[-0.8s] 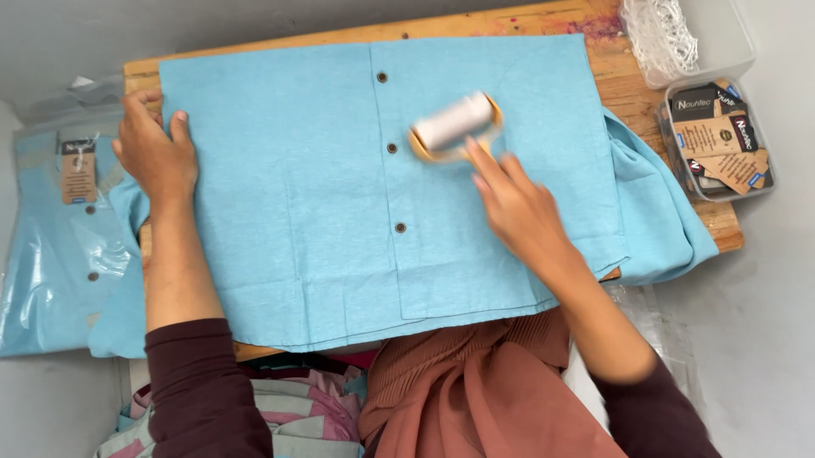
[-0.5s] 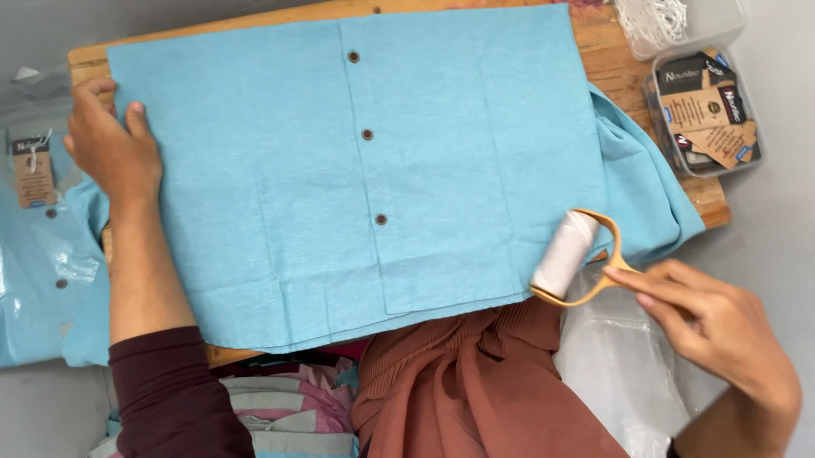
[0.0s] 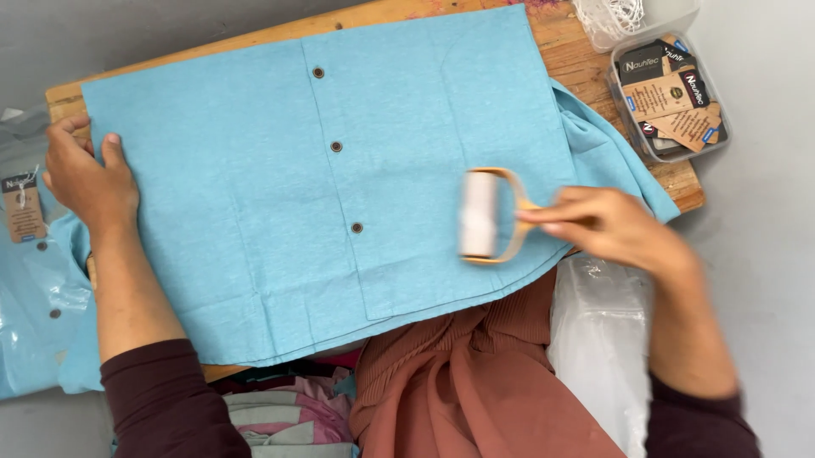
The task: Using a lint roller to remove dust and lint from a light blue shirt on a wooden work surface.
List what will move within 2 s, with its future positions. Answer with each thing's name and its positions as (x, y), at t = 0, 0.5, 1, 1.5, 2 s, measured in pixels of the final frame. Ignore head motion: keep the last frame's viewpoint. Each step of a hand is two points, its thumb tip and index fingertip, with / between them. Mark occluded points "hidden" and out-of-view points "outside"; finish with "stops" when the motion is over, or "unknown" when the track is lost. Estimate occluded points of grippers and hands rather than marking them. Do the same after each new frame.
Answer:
lint roller with yellow handle: (490, 216) (418, 84) (486, 176) (476, 16) (590, 265)
right hand: (547, 231)/(521, 215) (453, 118)/(433, 85) (527, 219)/(507, 181) (494, 56)/(485, 26) (634, 317)/(615, 275)

